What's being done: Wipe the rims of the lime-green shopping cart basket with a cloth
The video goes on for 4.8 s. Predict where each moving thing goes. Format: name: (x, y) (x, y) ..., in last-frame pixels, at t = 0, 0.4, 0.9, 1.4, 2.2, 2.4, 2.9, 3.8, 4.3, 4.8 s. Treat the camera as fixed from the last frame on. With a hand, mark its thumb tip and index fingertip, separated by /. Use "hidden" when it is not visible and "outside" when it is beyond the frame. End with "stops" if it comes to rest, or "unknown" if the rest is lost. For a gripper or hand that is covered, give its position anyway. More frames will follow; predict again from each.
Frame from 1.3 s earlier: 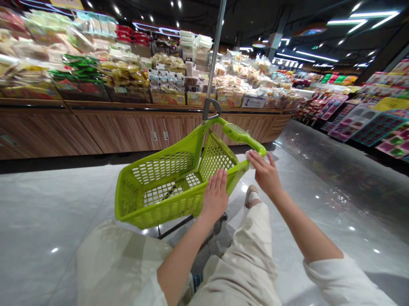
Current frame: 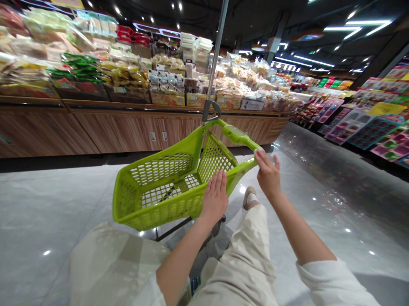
lime-green shopping cart: (187, 181) (188, 182) (188, 181) (189, 181) (208, 171) (206, 166) (227, 164) (224, 165) stops
small white cloth: (257, 155) (247, 159) (244, 163) (256, 153) (229, 178) (213, 178) (207, 185) (238, 172) (241, 176) (221, 176)
left hand: (224, 193)/(225, 172) (224, 193)/(225, 172) (224, 193)/(225, 173) (218, 192)/(223, 174) (169, 141)/(170, 123) unknown
right hand: (262, 167)/(252, 153) (258, 170)/(246, 156) (256, 171)/(242, 159) (265, 161)/(254, 158) (233, 184)/(223, 182) (216, 183)/(210, 183) (217, 193)/(205, 178) (241, 193)/(233, 176) (243, 192)/(235, 167) (236, 195)/(227, 172)

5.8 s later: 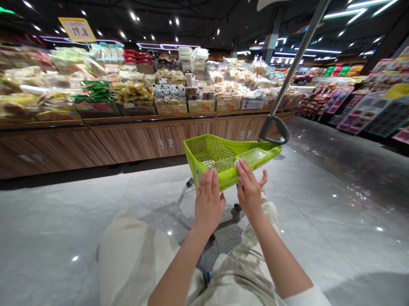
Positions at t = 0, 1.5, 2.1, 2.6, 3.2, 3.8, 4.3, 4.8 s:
small white cloth: (238, 164) (237, 165) (216, 169) (225, 168) (238, 163) (224, 169) (239, 163) (240, 163)
right hand: (238, 182)/(233, 164) (239, 183)/(233, 165) (227, 188)/(220, 169) (235, 186)/(228, 167) (239, 183)/(235, 163) (233, 187)/(225, 170) (240, 183)/(235, 164) (245, 182)/(242, 160)

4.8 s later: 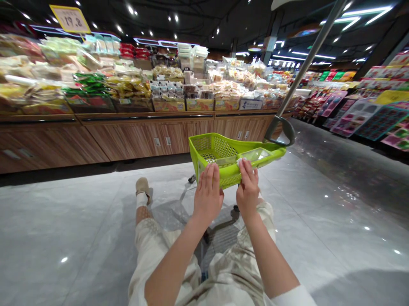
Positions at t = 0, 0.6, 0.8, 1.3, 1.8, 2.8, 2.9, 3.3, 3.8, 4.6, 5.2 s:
lime-green shopping cart: (226, 156) (221, 155) (219, 157) stops
small white cloth: (240, 162) (213, 156) (212, 158) (214, 161) (217, 162) (211, 164) (224, 160) (222, 158) (215, 162) stops
left hand: (218, 189)/(218, 165) (194, 172)/(195, 157) (192, 176)/(194, 159) (194, 180)/(197, 161) (200, 181)/(197, 160) (196, 185)/(196, 162) (195, 186)/(196, 164) (197, 187)/(197, 165) (199, 187)/(196, 166) stops
right hand: (245, 182)/(242, 160) (219, 177)/(211, 156) (217, 179)/(210, 159) (218, 182)/(211, 161) (218, 182)/(213, 161) (218, 184)/(209, 164) (224, 182)/(218, 160) (223, 180)/(217, 159) (216, 182)/(211, 162) stops

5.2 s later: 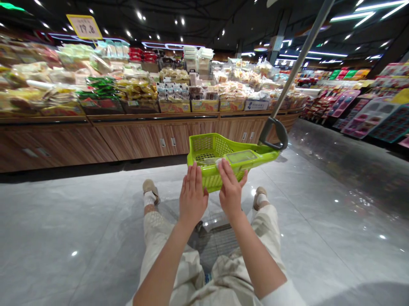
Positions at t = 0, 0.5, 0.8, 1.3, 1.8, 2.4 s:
small white cloth: (219, 162) (218, 163) (226, 162) (208, 168) (209, 167) (210, 165)
right hand: (223, 184)/(214, 164) (221, 185)/(213, 167) (225, 185)/(218, 165) (216, 186)/(208, 169) (216, 186)/(206, 168) (216, 185)/(209, 166)

